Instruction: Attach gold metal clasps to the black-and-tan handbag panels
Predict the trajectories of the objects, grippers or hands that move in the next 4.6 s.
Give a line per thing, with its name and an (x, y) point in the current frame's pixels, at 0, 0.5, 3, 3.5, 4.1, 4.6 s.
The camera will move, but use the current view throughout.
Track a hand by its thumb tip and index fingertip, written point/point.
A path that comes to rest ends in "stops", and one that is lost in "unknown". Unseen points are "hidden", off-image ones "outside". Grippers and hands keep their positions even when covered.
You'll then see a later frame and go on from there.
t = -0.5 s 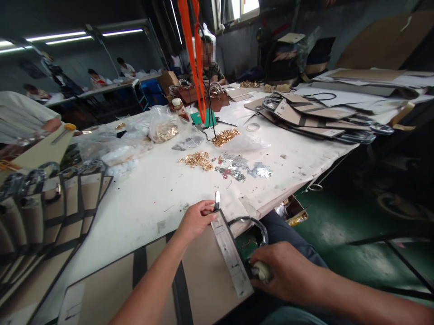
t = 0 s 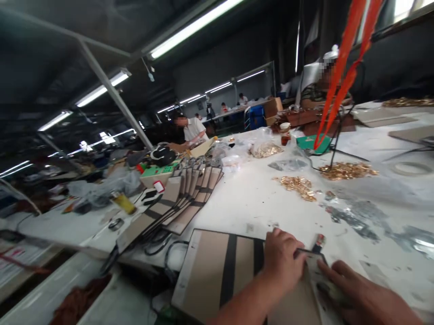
black-and-tan handbag panel: (244, 275) (253, 282) (235, 282) (240, 277) stops
small metal hand tool: (327, 291) (334, 293) (376, 240) (318, 238) (325, 238) (316, 241)
left hand: (306, 256)/(305, 252) (314, 286)/(310, 258) (307, 275)/(306, 252) (309, 273)/(304, 250) stops
right hand: (340, 296)/(318, 265) (346, 299)/(316, 265) (349, 241)/(352, 241) (318, 252)/(311, 247) (318, 251)/(316, 249) (319, 254)/(324, 260)

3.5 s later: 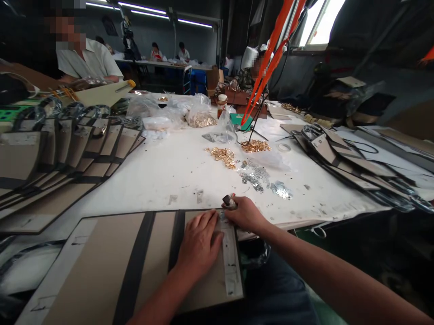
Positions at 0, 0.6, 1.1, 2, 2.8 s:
small metal hand tool: (230, 202) (234, 201) (228, 205) (234, 237) (231, 240)
right hand: (228, 214)/(224, 210) (228, 213)/(227, 211) (228, 215)/(231, 219) (230, 244)/(233, 240) (230, 246)/(231, 240)

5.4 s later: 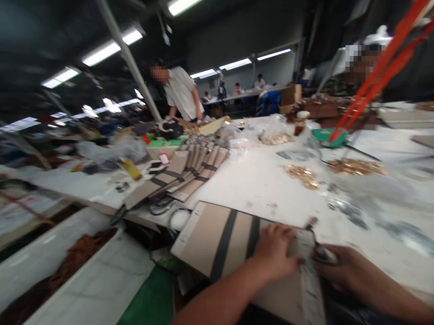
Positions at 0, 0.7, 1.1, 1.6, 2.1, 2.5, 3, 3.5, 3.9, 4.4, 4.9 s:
black-and-tan handbag panel: (241, 253) (233, 237) (232, 237) (231, 236) (230, 236) (231, 234) (230, 235) (230, 234) (231, 233) (238, 233) (235, 235)
small metal hand tool: hidden (310, 250) (309, 252) (308, 253) (337, 219) (321, 212) (306, 211) (310, 202) (310, 209) (309, 210) (337, 226)
left hand: (305, 265)/(298, 235) (294, 243)/(298, 225) (294, 243)/(298, 225) (294, 242)/(299, 224) (295, 242)/(297, 224) (294, 243)/(296, 224) (295, 244)/(294, 224) (295, 245)/(294, 223) (294, 243)/(294, 223) (312, 308)/(307, 254) (299, 306)/(309, 266)

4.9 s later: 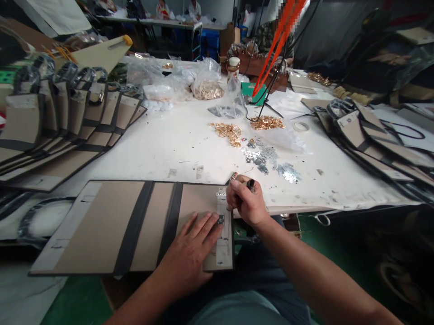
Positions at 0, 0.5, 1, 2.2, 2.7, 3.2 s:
black-and-tan handbag panel: (141, 227) (145, 224) (141, 225) (139, 225) (121, 238) (76, 269)
small metal hand tool: (244, 190) (248, 197) (240, 200) (225, 196) (214, 229) (195, 285)
right hand: (231, 182)/(236, 196) (248, 179)/(248, 193) (251, 174)/(248, 191) (209, 190)/(219, 208) unknown

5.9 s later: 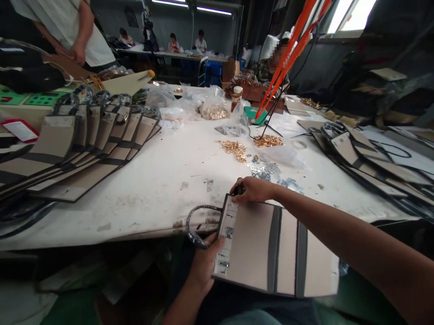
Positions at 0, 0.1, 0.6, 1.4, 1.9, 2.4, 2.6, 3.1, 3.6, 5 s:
black-and-tan handbag panel: (278, 248) (275, 242) (282, 238) (284, 244) (285, 248) (287, 249) (283, 247) (286, 243) (277, 242) (271, 242)
small metal hand tool: (239, 190) (240, 187) (254, 210) (238, 205) (240, 226) (248, 205) (247, 203) (271, 193) (244, 217) (294, 182)
left hand: (227, 237)/(228, 232) (229, 236)/(229, 231) (233, 228)/(231, 230) (234, 230)/(231, 231) (233, 232)/(231, 233) (235, 236)/(229, 234) (214, 235)/(200, 226) (235, 216)/(237, 200) (231, 214)/(235, 200) (229, 215)/(232, 200)
right hand: (233, 201)/(231, 195) (235, 196)/(235, 191) (259, 187)/(261, 204) (218, 199)/(233, 216) (234, 209)/(245, 228) (245, 209)/(243, 207) (246, 206)/(245, 207) (259, 194)/(257, 196) (247, 224)/(240, 202) (281, 189)/(283, 190)

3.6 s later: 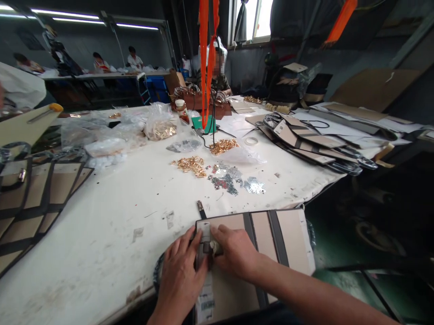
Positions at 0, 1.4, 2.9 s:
black-and-tan handbag panel: (254, 262) (248, 265) (248, 270)
small metal hand tool: (216, 247) (253, 189) (208, 224)
left hand: (201, 252)/(202, 232) (200, 253)/(199, 233) (193, 245)/(193, 229)
right hand: (220, 256)/(209, 230) (244, 199)/(246, 199) (207, 234)/(209, 231)

